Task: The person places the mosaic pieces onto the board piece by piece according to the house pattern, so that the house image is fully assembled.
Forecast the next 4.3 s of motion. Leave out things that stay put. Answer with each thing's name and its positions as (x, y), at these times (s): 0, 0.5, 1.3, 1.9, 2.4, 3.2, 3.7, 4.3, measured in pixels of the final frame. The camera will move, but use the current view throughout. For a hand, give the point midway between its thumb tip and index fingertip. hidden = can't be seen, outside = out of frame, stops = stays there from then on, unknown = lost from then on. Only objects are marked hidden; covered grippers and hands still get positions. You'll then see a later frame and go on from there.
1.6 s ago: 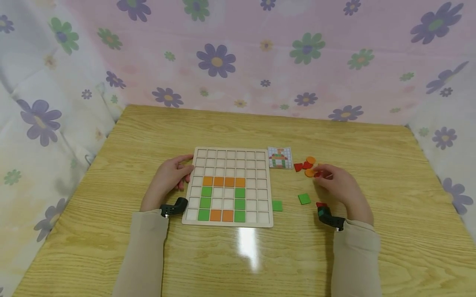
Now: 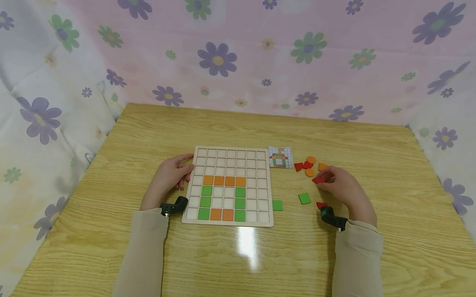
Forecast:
red quarter-circle tile: (318, 180) (307, 174) (261, 176) (237, 177) (224, 173) (207, 176) (199, 178) (197, 180)
right hand: (322, 182) (310, 176) (266, 179) (242, 180) (225, 173) (209, 175) (204, 175) (201, 179)

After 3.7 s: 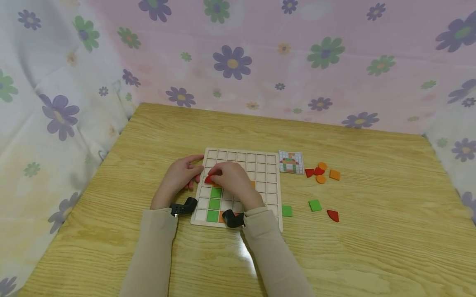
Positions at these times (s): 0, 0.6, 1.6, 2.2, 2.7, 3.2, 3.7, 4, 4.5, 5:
red quarter-circle tile: (333, 215) (333, 215) (333, 215) (333, 215) (333, 215) (333, 215) (333, 215) (332, 215) (334, 205) (332, 202)
right hand: (214, 177) (211, 180) (218, 172) (248, 165) (262, 174) (299, 188) (328, 204) (333, 208) (336, 207) (335, 205)

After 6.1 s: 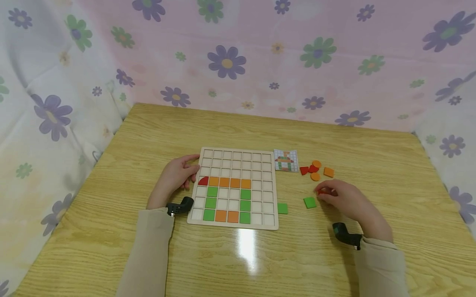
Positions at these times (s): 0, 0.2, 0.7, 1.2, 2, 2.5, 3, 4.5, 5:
red quarter-circle tile: (321, 191) (315, 189) (295, 183) (275, 178) (256, 181) (255, 184) stops
right hand: (322, 195) (317, 192) (298, 186) (276, 180) (260, 181) (260, 183) (262, 184) (286, 203) (287, 203)

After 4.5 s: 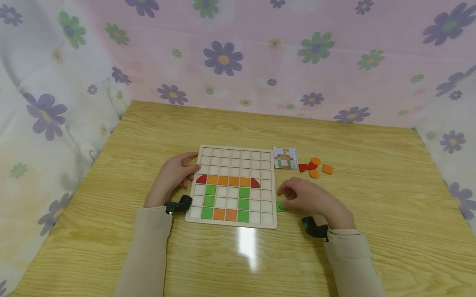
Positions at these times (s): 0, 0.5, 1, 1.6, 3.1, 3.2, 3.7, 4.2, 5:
green square tile: (280, 205) (281, 199) (282, 198) (275, 181) (228, 170) (226, 170) stops
right hand: (284, 201) (286, 201) (285, 199) (276, 184) (232, 169) (231, 170) (229, 172) (228, 173) (237, 183)

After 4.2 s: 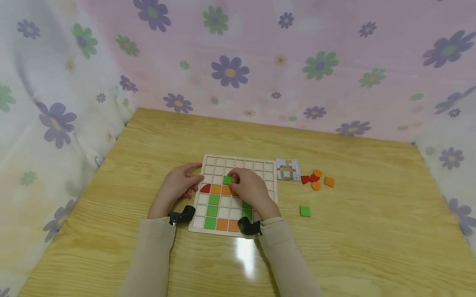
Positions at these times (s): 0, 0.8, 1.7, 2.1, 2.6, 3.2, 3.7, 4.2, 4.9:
green square tile: (305, 211) (305, 211) (305, 211) (305, 210) (306, 206) (300, 198) (284, 188) (271, 185) (252, 182)
right hand: (232, 182) (241, 193) (299, 199) (304, 210) (308, 209) (299, 199) (285, 190) (272, 188) (256, 182)

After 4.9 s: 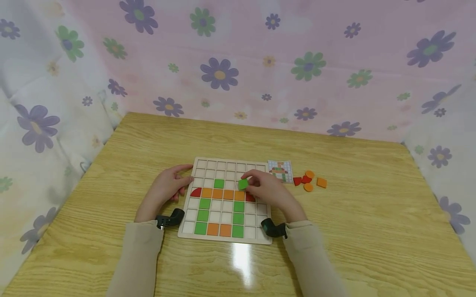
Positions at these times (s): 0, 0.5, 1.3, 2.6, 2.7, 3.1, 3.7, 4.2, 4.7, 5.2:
green square tile: (243, 184) (234, 183) (231, 184) stops
right hand: (247, 184) (238, 184) (236, 185) (238, 181) (240, 181) (251, 179) (263, 178) (277, 174) (293, 172) (307, 174)

